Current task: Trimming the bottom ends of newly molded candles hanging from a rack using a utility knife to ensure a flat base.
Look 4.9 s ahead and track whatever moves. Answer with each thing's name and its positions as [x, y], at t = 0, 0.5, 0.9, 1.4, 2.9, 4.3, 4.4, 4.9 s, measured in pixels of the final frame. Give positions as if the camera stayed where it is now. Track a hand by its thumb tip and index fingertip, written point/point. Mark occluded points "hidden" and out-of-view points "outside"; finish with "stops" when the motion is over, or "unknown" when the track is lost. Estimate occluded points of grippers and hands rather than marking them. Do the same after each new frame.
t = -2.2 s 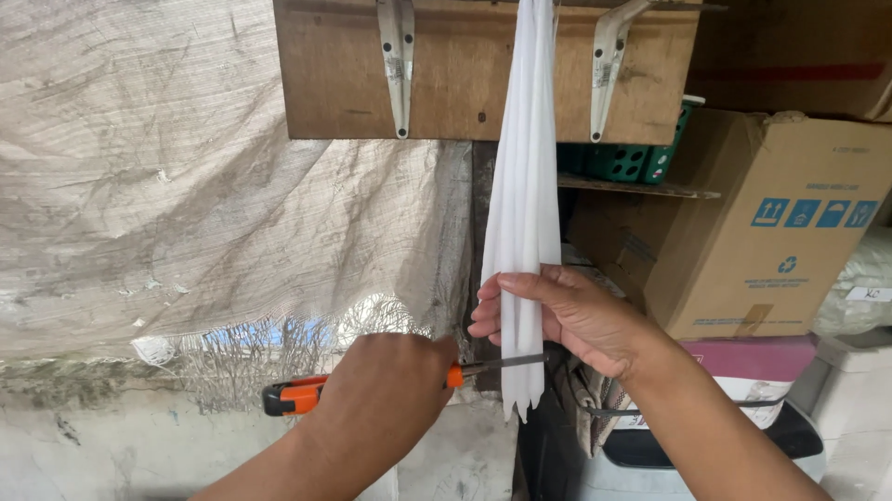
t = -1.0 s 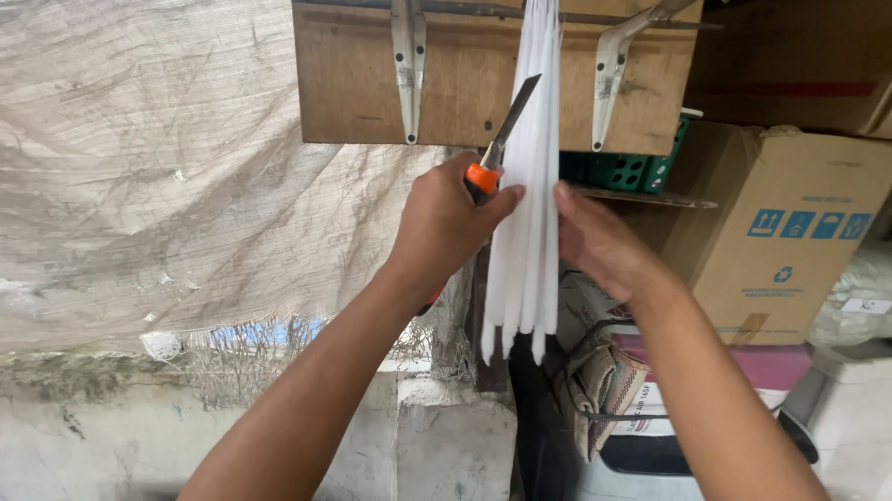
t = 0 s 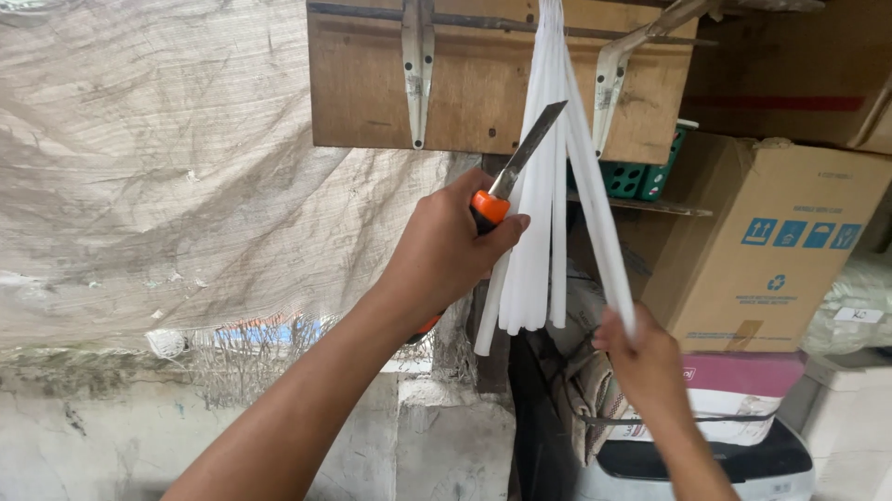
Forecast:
orange and black utility knife: [484, 218] [508, 265] [485, 350] [436, 384] [409, 371] [332, 460] [345, 437] [391, 428]
rod with bunched white candles: [541, 188] [524, 202] [527, 208] [532, 203] [531, 208] [516, 191] stops
left hand: [519, 224]/[492, 215] [544, 277]/[511, 250] [523, 371]/[492, 342] [463, 383]/[444, 385] [413, 366]/[439, 365] [380, 448]/[361, 453] [381, 434]/[374, 429] [413, 452]/[391, 447]
right hand: [598, 317]/[593, 320] [544, 236]/[506, 236] [513, 230]/[499, 240] [533, 286]/[514, 295] [543, 351]/[501, 356] [494, 279]/[469, 243] [477, 277]/[463, 248] [514, 272]/[487, 255]

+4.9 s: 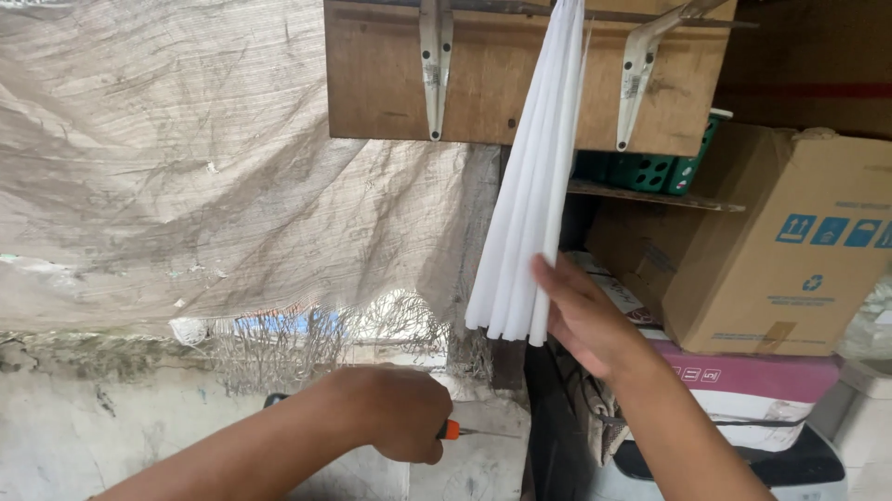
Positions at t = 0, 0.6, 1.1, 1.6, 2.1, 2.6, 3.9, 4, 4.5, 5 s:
orange and black utility knife: [404, 423] [444, 378] [448, 363] [434, 362] [419, 359] outside [833, 466] outside hidden hidden
rod with bunched white candles: [537, 181] [561, 181] [558, 182] [562, 183] [547, 170] [539, 178] outside hidden hidden hidden
left hand: [426, 448]/[404, 442] [492, 395]/[457, 385] [484, 372]/[458, 364] [468, 365]/[449, 359] [447, 371]/[415, 378] outside [763, 376]/[803, 349] outside unknown
right hand: [534, 268]/[506, 250] [577, 310]/[559, 307] [573, 322]/[549, 345] [564, 330]/[538, 346] [529, 406]/[527, 414] [606, 65]/[602, 33] outside unknown

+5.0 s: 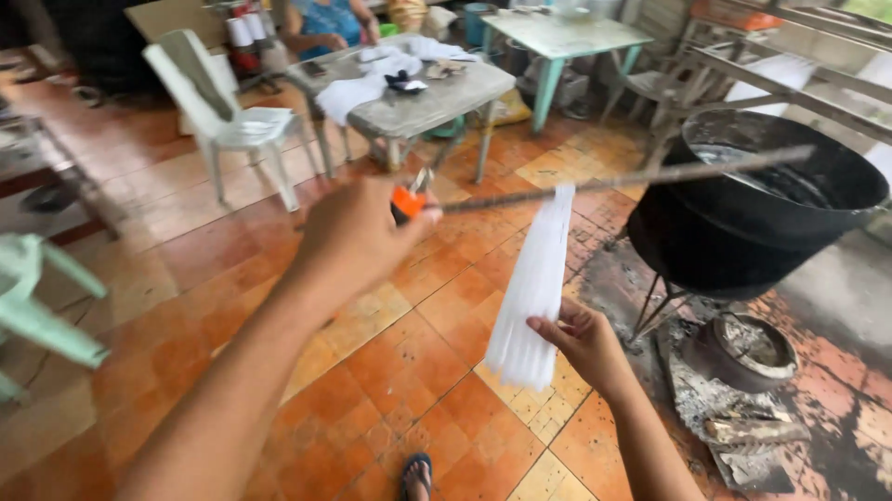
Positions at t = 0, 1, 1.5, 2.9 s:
orange and black utility knife: [404, 206] outside outside outside
rod with bunched white candles: [537, 289] outside outside outside
left hand: [431, 222]/[411, 220] outside outside outside
right hand: [520, 322]/[523, 310] [596, 34]/[583, 39] [600, 27]/[600, 27] outside

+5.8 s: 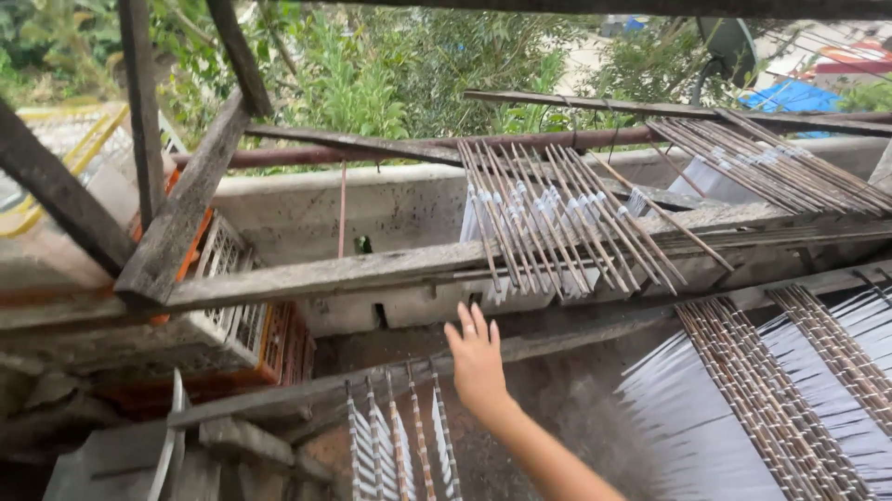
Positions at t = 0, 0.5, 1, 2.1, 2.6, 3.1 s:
rod with spaced white candles: [358, 448] [358, 448] outside outside outside hidden
right hand: [464, 356]/[451, 330] outside outside unknown

